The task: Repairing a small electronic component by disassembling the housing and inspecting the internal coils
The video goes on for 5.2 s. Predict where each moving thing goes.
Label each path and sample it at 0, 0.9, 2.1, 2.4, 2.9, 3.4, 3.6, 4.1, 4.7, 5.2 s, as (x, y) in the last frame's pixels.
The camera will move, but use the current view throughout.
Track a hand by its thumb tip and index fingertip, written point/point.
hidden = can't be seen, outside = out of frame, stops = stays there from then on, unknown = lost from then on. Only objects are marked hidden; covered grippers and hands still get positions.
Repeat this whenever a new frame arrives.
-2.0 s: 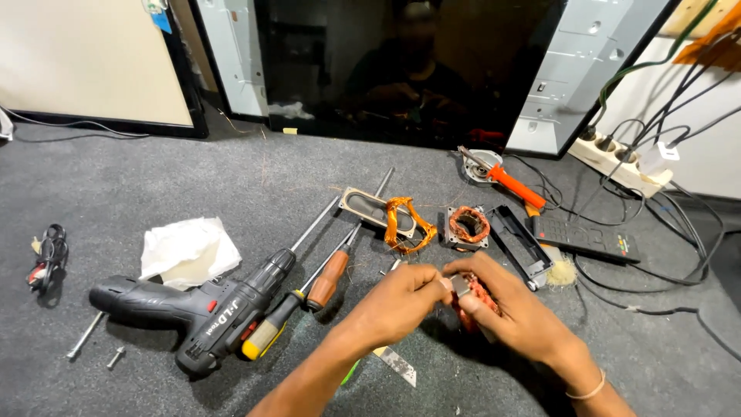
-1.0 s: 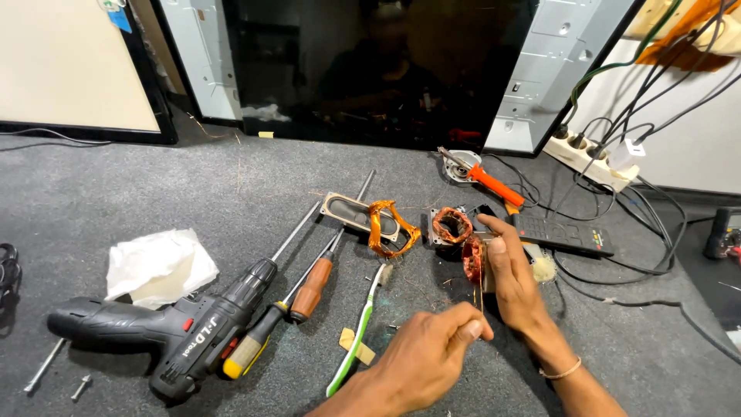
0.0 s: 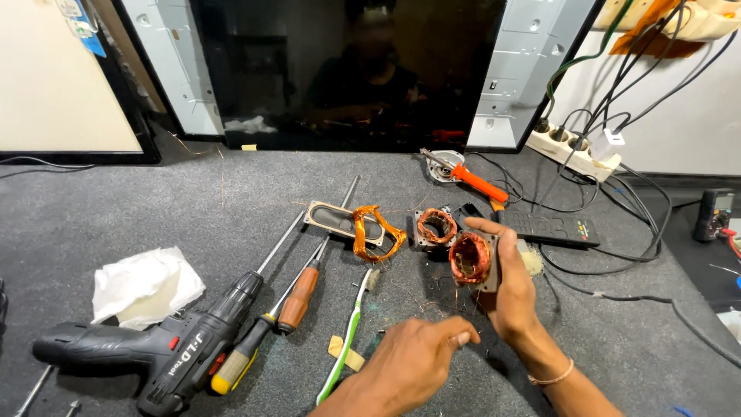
square motor stator with copper coils: (474, 261) (490, 260) (442, 301) (442, 281) (459, 273) (472, 267) (465, 279) (435, 314) (445, 279) (451, 277)
left hand: (461, 330)/(474, 340) (398, 264)/(403, 283) (437, 293)/(424, 305) (457, 315)/(441, 331) (452, 328)/(447, 336) (430, 295)/(424, 306) (429, 289)/(415, 299) (413, 277)/(400, 294) (445, 312)/(441, 318) (446, 316)/(451, 309)
right hand: (511, 231)/(465, 225) (508, 221)/(452, 239) (447, 270)/(421, 278) (463, 259)/(444, 262) (482, 238)/(452, 262) (487, 231)/(448, 251) (474, 237)/(431, 262) (435, 285)/(414, 286) (457, 255)/(445, 253) (470, 247)/(448, 253)

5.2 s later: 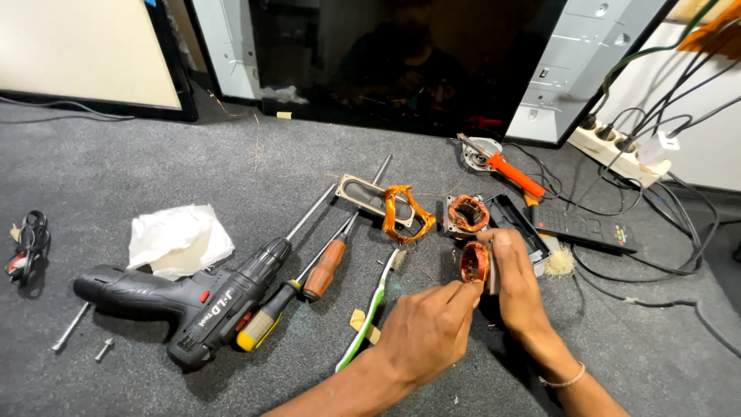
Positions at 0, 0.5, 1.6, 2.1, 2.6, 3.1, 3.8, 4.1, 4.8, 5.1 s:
square motor stator with copper coils: (478, 265) (495, 253) (477, 259) (473, 258) (469, 262) (476, 277) stops
left hand: (472, 303)/(478, 297) (473, 296)/(474, 303) (447, 270)/(448, 268) (446, 264)/(446, 260) (438, 264)/(439, 264) (448, 274)/(446, 280) (461, 277)/(458, 282) (465, 284)/(465, 285) (466, 291)/(459, 287) (461, 294)/(464, 289)
right hand: (503, 237)/(477, 242) (519, 225)/(472, 240) (489, 237)/(463, 239) (474, 265)/(459, 243) (464, 286)/(458, 233) (464, 305)/(458, 264) (473, 310)/(470, 297) (474, 309)/(471, 298) stops

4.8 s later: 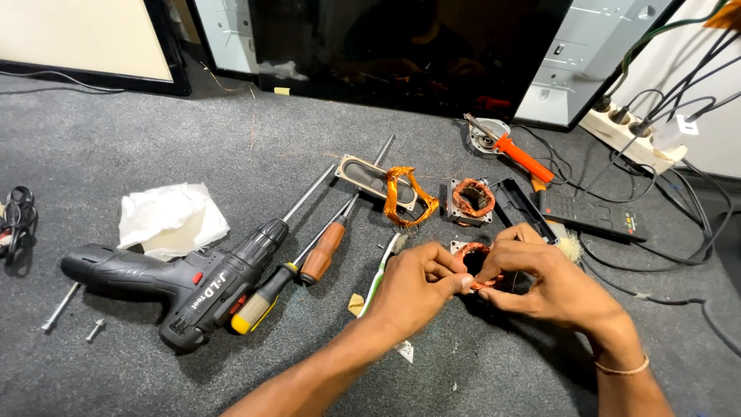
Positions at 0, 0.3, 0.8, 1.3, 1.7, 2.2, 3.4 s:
left hand: (471, 279)/(463, 275) (464, 282)/(468, 278) (459, 299)/(461, 299) (464, 303)/(460, 299) (459, 299)/(454, 283) (460, 299)/(448, 280) (472, 291)/(445, 271)

